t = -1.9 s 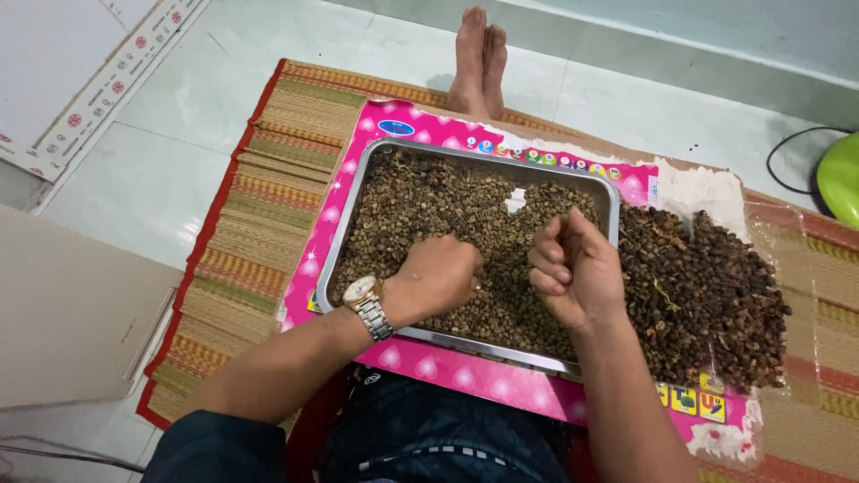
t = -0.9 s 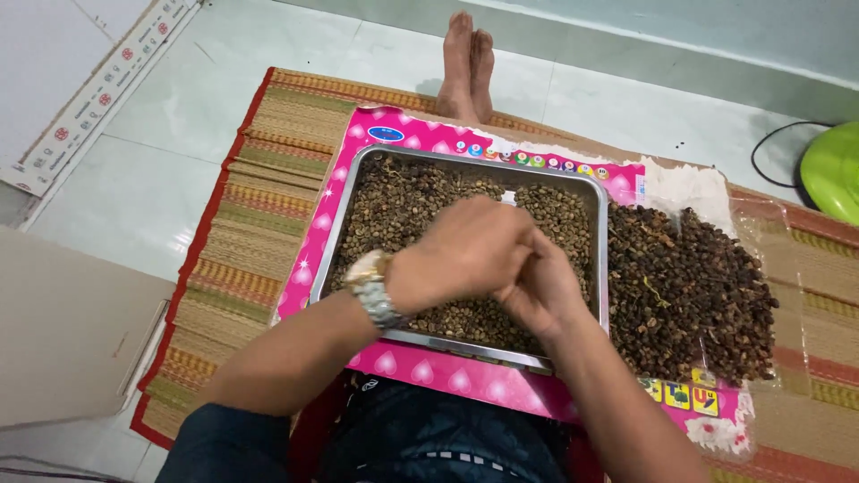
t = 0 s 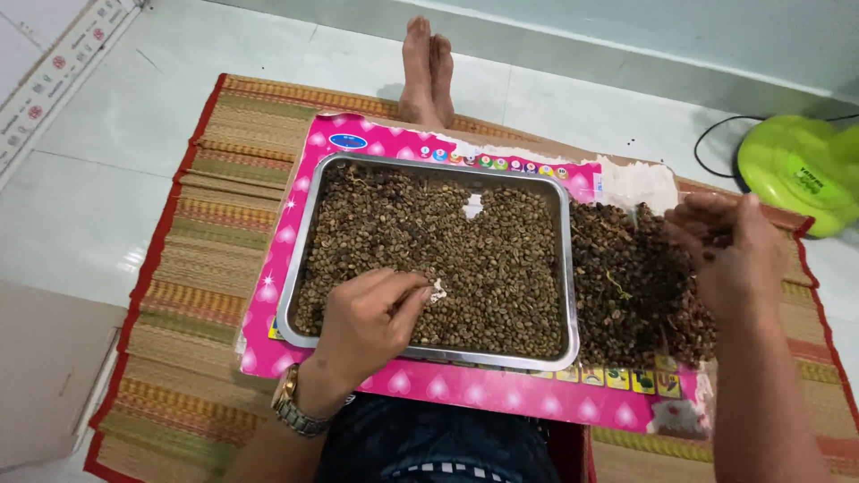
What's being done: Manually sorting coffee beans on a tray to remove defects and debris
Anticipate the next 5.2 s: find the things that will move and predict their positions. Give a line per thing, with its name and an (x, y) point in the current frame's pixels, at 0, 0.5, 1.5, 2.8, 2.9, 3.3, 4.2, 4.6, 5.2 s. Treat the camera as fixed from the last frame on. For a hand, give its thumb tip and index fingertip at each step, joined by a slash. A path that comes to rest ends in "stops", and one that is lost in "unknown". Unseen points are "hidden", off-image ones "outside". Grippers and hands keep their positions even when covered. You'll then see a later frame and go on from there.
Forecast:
left hand: (422, 291)/(424, 282) (401, 297)/(403, 284) (406, 312)/(411, 298) (406, 308)/(412, 301) (406, 307)/(411, 302) (403, 306)/(407, 300) (415, 316)/(419, 312) (432, 338)/(432, 336) (399, 292)/(401, 289)
right hand: (754, 199)/(697, 205) (532, 291)/(524, 276) (442, 322)/(449, 320) (454, 284)/(452, 281) (467, 273)/(461, 269) (441, 316)/(435, 310) (506, 269)/(495, 263) (509, 258)/(490, 263) (457, 300)/(447, 293)

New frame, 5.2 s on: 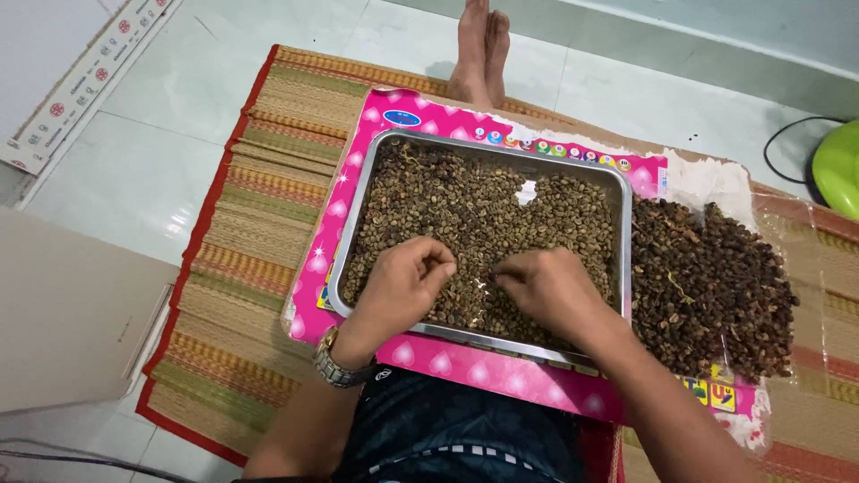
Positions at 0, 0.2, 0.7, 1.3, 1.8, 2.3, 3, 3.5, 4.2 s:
left hand: (451, 270)/(454, 267) (451, 270)/(454, 268) (482, 258)/(486, 255) (488, 260)/(487, 254) (463, 269)/(464, 265) (461, 277)/(463, 271) stops
right hand: (505, 283)/(495, 275) (500, 279)/(496, 273) (567, 235)/(559, 236) (770, 210)/(721, 218) (623, 248)/(619, 231) (517, 284)/(520, 283) (547, 259)/(547, 259) (566, 247)/(560, 249) (733, 274)/(746, 259)

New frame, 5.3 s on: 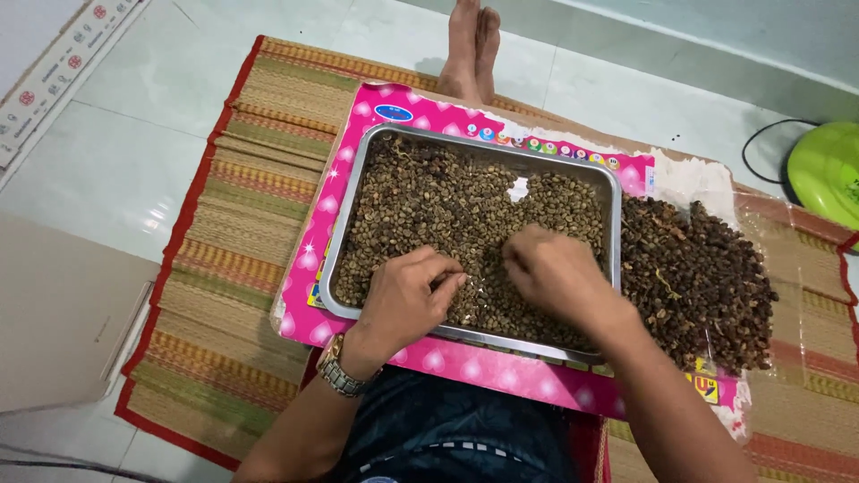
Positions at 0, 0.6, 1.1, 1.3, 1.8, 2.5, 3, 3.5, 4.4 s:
left hand: (459, 278)/(462, 271) (460, 278)/(462, 273) (460, 280)/(463, 274) (460, 279)/(462, 274) (460, 279)/(464, 272) (474, 290)/(475, 291) (442, 242)/(446, 247) (451, 250)/(455, 257) (451, 268)/(450, 271)
right hand: (514, 265)/(518, 262) (517, 259)/(515, 254) (496, 261)/(494, 261) (495, 262)/(496, 257) (514, 258)/(520, 258) (594, 229)/(587, 215) (517, 284)/(511, 276) (510, 292)/(512, 291) (519, 280)/(514, 284)

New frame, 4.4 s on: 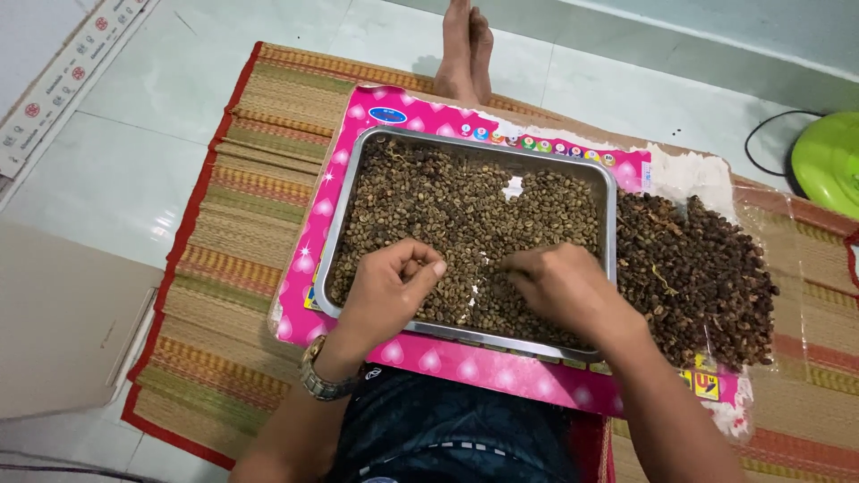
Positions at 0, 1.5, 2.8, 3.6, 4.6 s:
left hand: (442, 268)/(442, 271) (471, 283)/(469, 290) (464, 274)/(470, 284) (489, 293)/(487, 301) (443, 231)/(445, 235)
right hand: (513, 279)/(510, 283) (615, 206)/(605, 236) (614, 207)/(597, 235) (530, 248)/(522, 263) (488, 313)/(481, 310)

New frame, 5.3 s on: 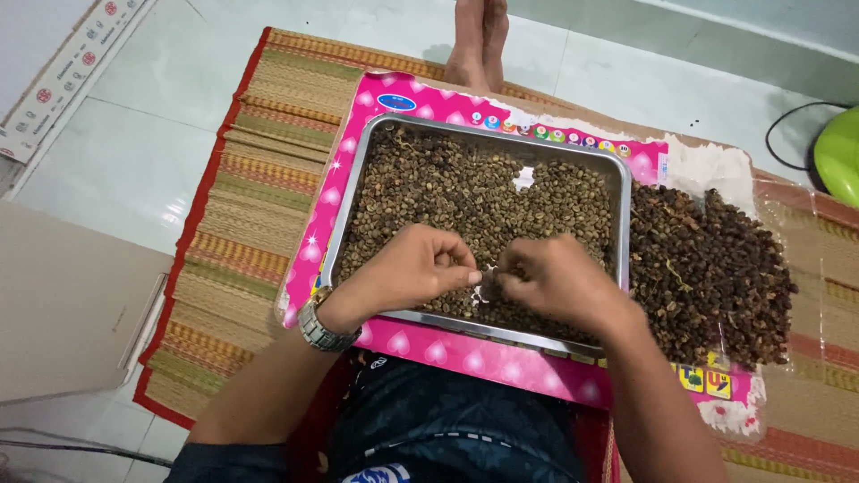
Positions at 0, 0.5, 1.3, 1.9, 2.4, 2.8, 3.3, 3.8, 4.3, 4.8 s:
left hand: (470, 284)/(471, 281) (480, 295)/(485, 295) (472, 308)/(476, 303) (473, 266)/(476, 271) (446, 219)/(452, 230) (478, 269)/(483, 269) (486, 279)/(484, 281) (486, 282)/(476, 287) (489, 273)/(491, 278) (500, 256)/(499, 264)
right hand: (502, 284)/(505, 277) (590, 226)/(584, 229) (599, 205)/(578, 230) (521, 300)/(505, 287) (484, 300)/(483, 297) (577, 239)/(570, 239) (611, 202)/(612, 243) (612, 203)/(610, 245) (614, 204)/(611, 244) (575, 249)/(576, 253)

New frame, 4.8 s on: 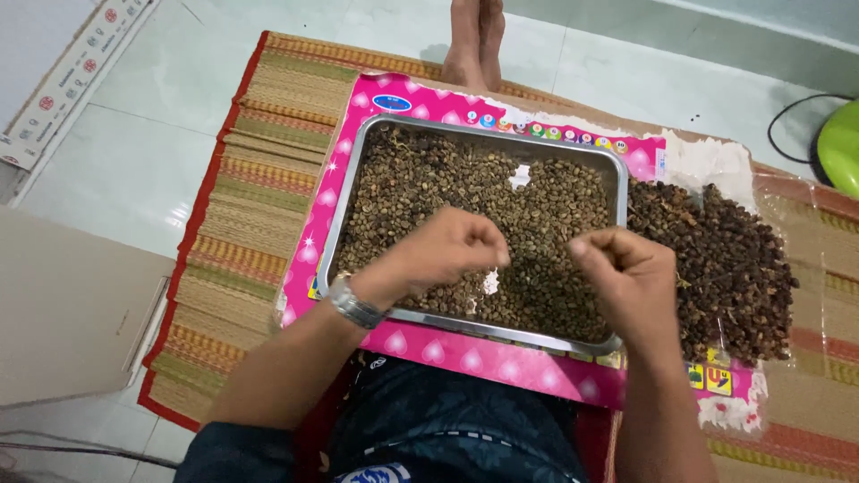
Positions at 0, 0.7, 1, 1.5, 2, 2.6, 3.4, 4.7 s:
left hand: (496, 255)/(495, 263) (436, 208)/(461, 248) (423, 205)/(451, 240) (486, 172)/(533, 207) (609, 263)/(621, 203) (492, 248)/(501, 239) (514, 251)/(519, 256) (522, 260)/(512, 267)
right hand: (571, 247)/(572, 251) (536, 296)/(535, 299) (568, 258)/(566, 256) (584, 224)/(550, 218) (567, 219)/(564, 197) (785, 219)/(746, 219) (649, 244)/(646, 227) (595, 246)/(595, 229)

